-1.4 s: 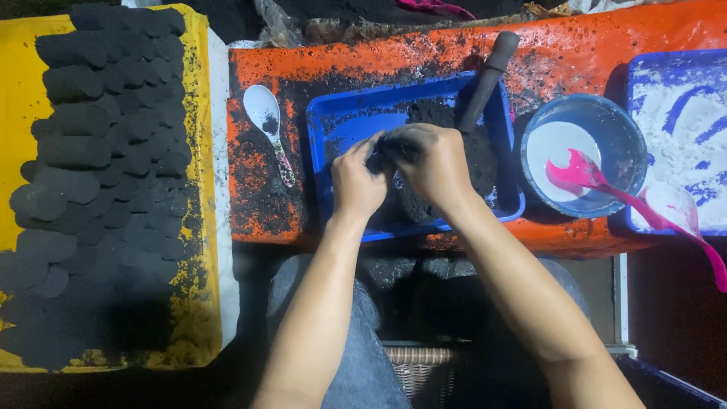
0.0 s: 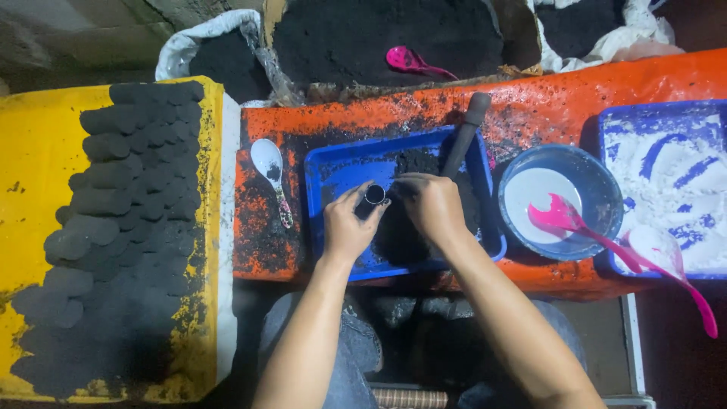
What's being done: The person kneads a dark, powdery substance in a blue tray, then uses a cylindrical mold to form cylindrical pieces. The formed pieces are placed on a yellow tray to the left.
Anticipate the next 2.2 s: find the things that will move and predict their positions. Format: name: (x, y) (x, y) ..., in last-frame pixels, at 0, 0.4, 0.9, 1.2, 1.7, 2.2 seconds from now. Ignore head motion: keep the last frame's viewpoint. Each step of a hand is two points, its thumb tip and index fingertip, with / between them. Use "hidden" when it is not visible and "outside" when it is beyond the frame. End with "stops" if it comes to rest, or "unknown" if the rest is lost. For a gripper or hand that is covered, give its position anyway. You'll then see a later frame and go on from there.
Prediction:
left hand: (384, 207)/(377, 183) (375, 204)/(374, 188) (366, 201)/(372, 187) (372, 202)/(375, 190) stops
right hand: (402, 193)/(401, 188) (375, 202)/(365, 191) (375, 202)/(364, 193) (374, 202)/(364, 190) (411, 201)/(410, 171) (418, 206)/(415, 207)

